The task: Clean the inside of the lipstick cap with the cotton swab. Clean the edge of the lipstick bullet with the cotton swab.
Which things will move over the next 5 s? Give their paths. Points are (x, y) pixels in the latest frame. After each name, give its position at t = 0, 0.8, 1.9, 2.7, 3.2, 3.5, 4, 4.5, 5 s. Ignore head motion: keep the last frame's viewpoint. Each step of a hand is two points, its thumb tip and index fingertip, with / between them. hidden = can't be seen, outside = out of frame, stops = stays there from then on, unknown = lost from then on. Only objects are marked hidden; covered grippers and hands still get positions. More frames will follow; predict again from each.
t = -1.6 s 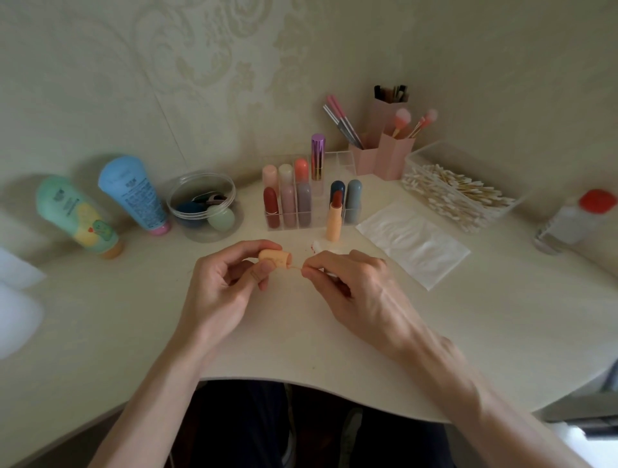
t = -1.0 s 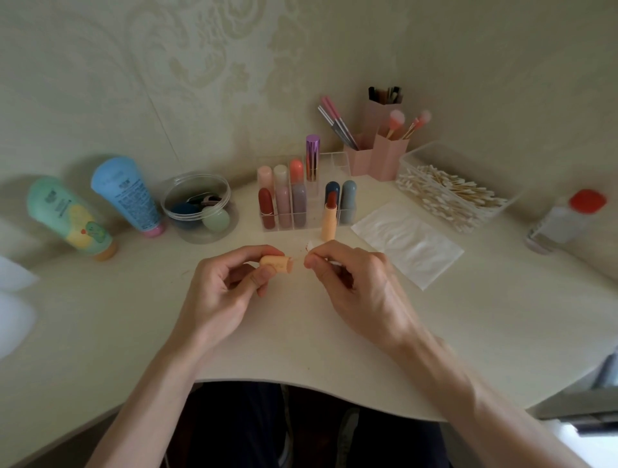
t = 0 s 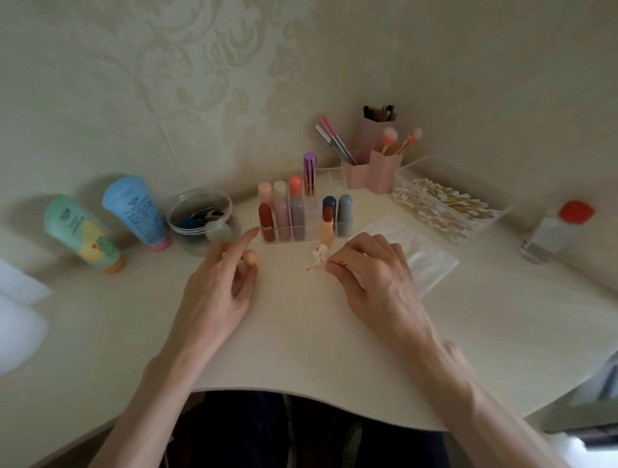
peach lipstick tube: (326, 231) (326, 231) (300, 253) (297, 254) (301, 256) (296, 255) stops
cotton swab: (320, 267) (368, 230) (342, 254) (344, 263) (336, 266) stops
left hand: (254, 269)/(257, 230) (326, 242)/(313, 233) (303, 272)/(309, 263) (300, 272)/(307, 263) (301, 273)/(309, 262) (299, 271)/(307, 261) (301, 274)/(308, 258) (295, 274)/(296, 267) (297, 274)/(305, 262)
right hand: (334, 260)/(336, 264) (381, 228)/(374, 238) (333, 255)/(328, 254) (329, 261)/(329, 263) (323, 265)/(321, 265) stops

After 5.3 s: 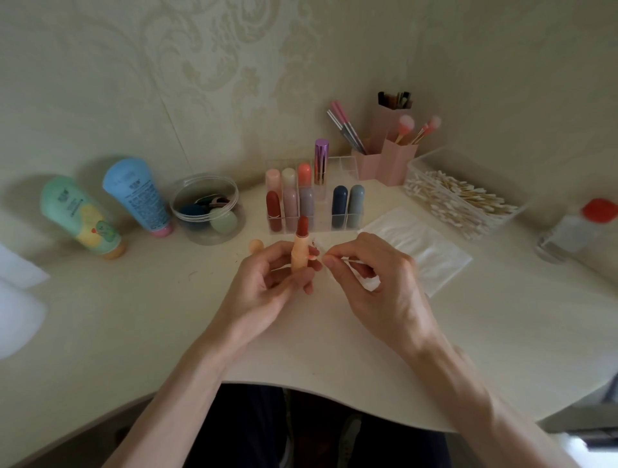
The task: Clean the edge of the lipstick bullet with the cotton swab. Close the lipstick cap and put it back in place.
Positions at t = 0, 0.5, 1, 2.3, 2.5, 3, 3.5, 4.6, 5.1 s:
peach lipstick tube: (300, 250) (303, 251) (302, 251) (301, 254) (300, 249) (308, 257) (302, 249) (341, 225) (320, 247)
cotton swab: (346, 259) (349, 257) (348, 258) (349, 261) (347, 261) (351, 259) (350, 261) hidden (428, 250)
left hand: (313, 272)/(316, 256) (308, 271)/(308, 260) (313, 273)/(312, 260) (308, 269)/(320, 258) (308, 265)/(320, 256) (311, 271)/(330, 266) (308, 263)/(323, 249) (346, 242)/(353, 237) (310, 239)/(320, 224)
right hand: (331, 257)/(329, 261) (335, 254)/(333, 257) (333, 257)/(331, 259) (335, 258)/(333, 257) (332, 259)/(330, 260) (335, 254)/(334, 255) (334, 256)/(332, 260) (367, 233)/(361, 234) (339, 259)/(327, 254)

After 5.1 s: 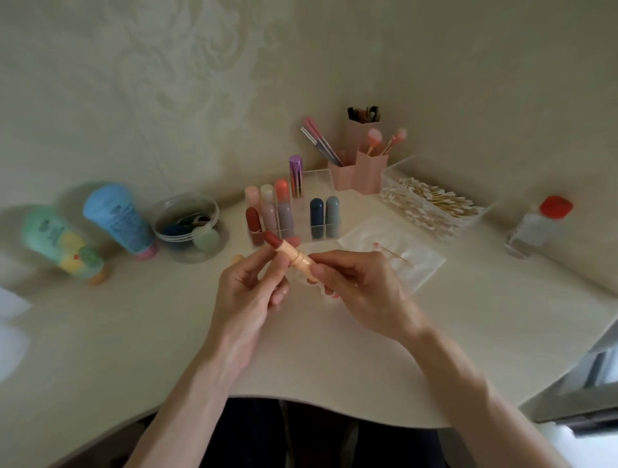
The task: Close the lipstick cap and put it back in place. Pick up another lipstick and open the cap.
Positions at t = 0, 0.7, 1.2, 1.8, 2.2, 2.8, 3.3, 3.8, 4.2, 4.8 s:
peach lipstick cap: (238, 260) (238, 260) (238, 260) (265, 255) (287, 253) (294, 188) (300, 192) (299, 199) (300, 206) (300, 206)
peach lipstick tube: (297, 259) (303, 262) (306, 256) (308, 260) (314, 262) (302, 204) (305, 207) (303, 217) (302, 226) (302, 226)
lavender lipstick tube: (287, 228) (287, 228) (287, 228) (287, 228) (287, 228) (287, 228) (287, 228) (287, 228) (287, 228) (309, 244)
left hand: (286, 251)/(296, 237) (289, 259)/(291, 255) (246, 270)/(233, 255) (258, 259)/(261, 249) (290, 261)/(289, 246) (298, 191)/(295, 182) (305, 202)/(300, 187) (305, 207)/(299, 192) (301, 218)/(298, 197) (303, 227)/(298, 214)
right hand: (317, 269)/(306, 265) (307, 281)/(313, 261) (312, 273)/(316, 254) (316, 273)/(318, 254) (316, 272)/(320, 252) (341, 256)/(342, 229) (340, 257)/(343, 229) (342, 257)/(345, 227) (341, 257)/(344, 227) (311, 263)/(321, 237)

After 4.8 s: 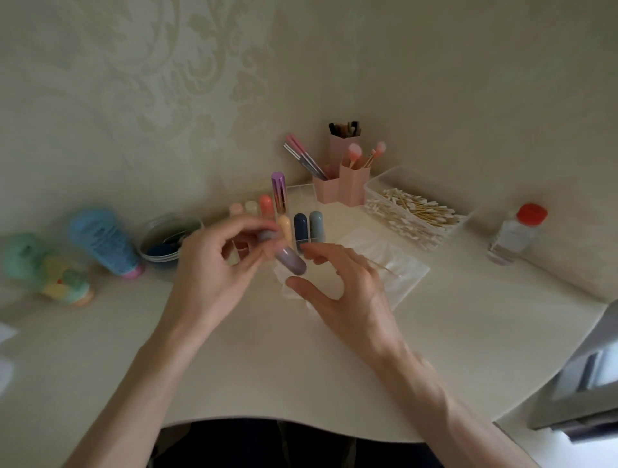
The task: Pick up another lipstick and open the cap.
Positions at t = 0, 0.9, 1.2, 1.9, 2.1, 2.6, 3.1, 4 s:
lavender lipstick tube: (291, 260) (295, 265) (295, 269) (276, 275) (279, 274) (275, 275) (280, 266) (244, 268)
lavender lipstick cap: (268, 238) (227, 285) stops
crumpled stained tissue: (311, 281) (311, 281) (311, 281) (311, 281) (311, 281) (311, 281) (311, 281) (290, 278)
left hand: (282, 244)/(277, 232) (236, 287)/(236, 272) (241, 290)/(236, 265) (264, 274)/(267, 264) (263, 273)/(268, 266) (261, 268)/(272, 259) (289, 285)/(286, 260) (253, 282)/(261, 284)
right hand: (293, 279)/(304, 252) (304, 279)/(304, 264) (304, 282)/(306, 260) (289, 282)/(285, 269) (290, 283)/(294, 274) (298, 271)/(292, 285) (303, 264)/(290, 278) (309, 284)/(307, 281)

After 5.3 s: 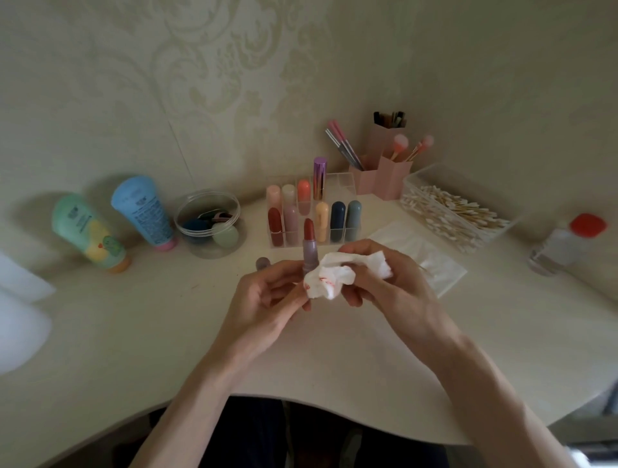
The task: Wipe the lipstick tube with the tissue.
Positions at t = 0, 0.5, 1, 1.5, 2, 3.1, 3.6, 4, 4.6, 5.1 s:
lavender lipstick tube: (310, 255) (319, 258) (313, 252) (324, 261) (334, 260) stops
crumpled stained tissue: (343, 272) (339, 275) (323, 269) (329, 268) (340, 264) stops
left hand: (315, 287)/(321, 271) (319, 291)/(324, 280) (315, 283)/(324, 273) (321, 289)/(328, 275) (336, 298)/(316, 278) (326, 292)/(319, 287) (339, 295)/(319, 277) (318, 282)/(333, 282) (319, 285)/(332, 286) (321, 289)/(321, 286)
right hand: (345, 264)/(339, 263) (342, 273)/(351, 264) (323, 281)/(326, 256) (322, 280)/(323, 262) (331, 267)/(330, 266) (328, 274)/(326, 270) (329, 267)/(330, 267) (330, 275)/(330, 275) stops

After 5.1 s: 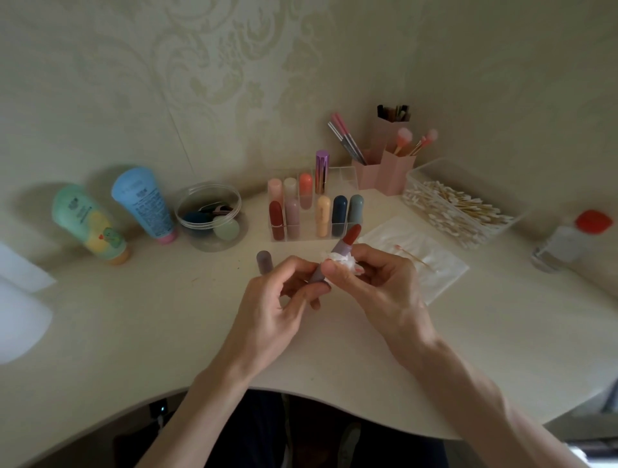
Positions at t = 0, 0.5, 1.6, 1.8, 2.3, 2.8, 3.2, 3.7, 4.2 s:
lavender lipstick tube: (335, 255) (335, 254) (334, 254) (339, 254) (336, 257) (332, 257) (326, 261) (314, 252) (338, 242)
crumpled stained tissue: (341, 262) (343, 259) (342, 260) (344, 262) (343, 262) (343, 264) (349, 265) (363, 256) (379, 262)
left hand: (322, 283)/(321, 280) (329, 287)/(319, 279) (328, 283)/(314, 277) (321, 275)/(330, 275) (313, 273)/(326, 285) (323, 282)/(322, 279) (317, 281)/(330, 289) (313, 269)/(316, 258) (343, 256)/(337, 247)
right hand: (330, 266)/(329, 265) (332, 263)/(330, 264) (330, 262)/(329, 265) (333, 263)/(331, 269) (330, 264)/(329, 269) (333, 270)/(334, 267) (339, 268)/(336, 266) (350, 254)/(354, 263) (361, 257)/(370, 262)

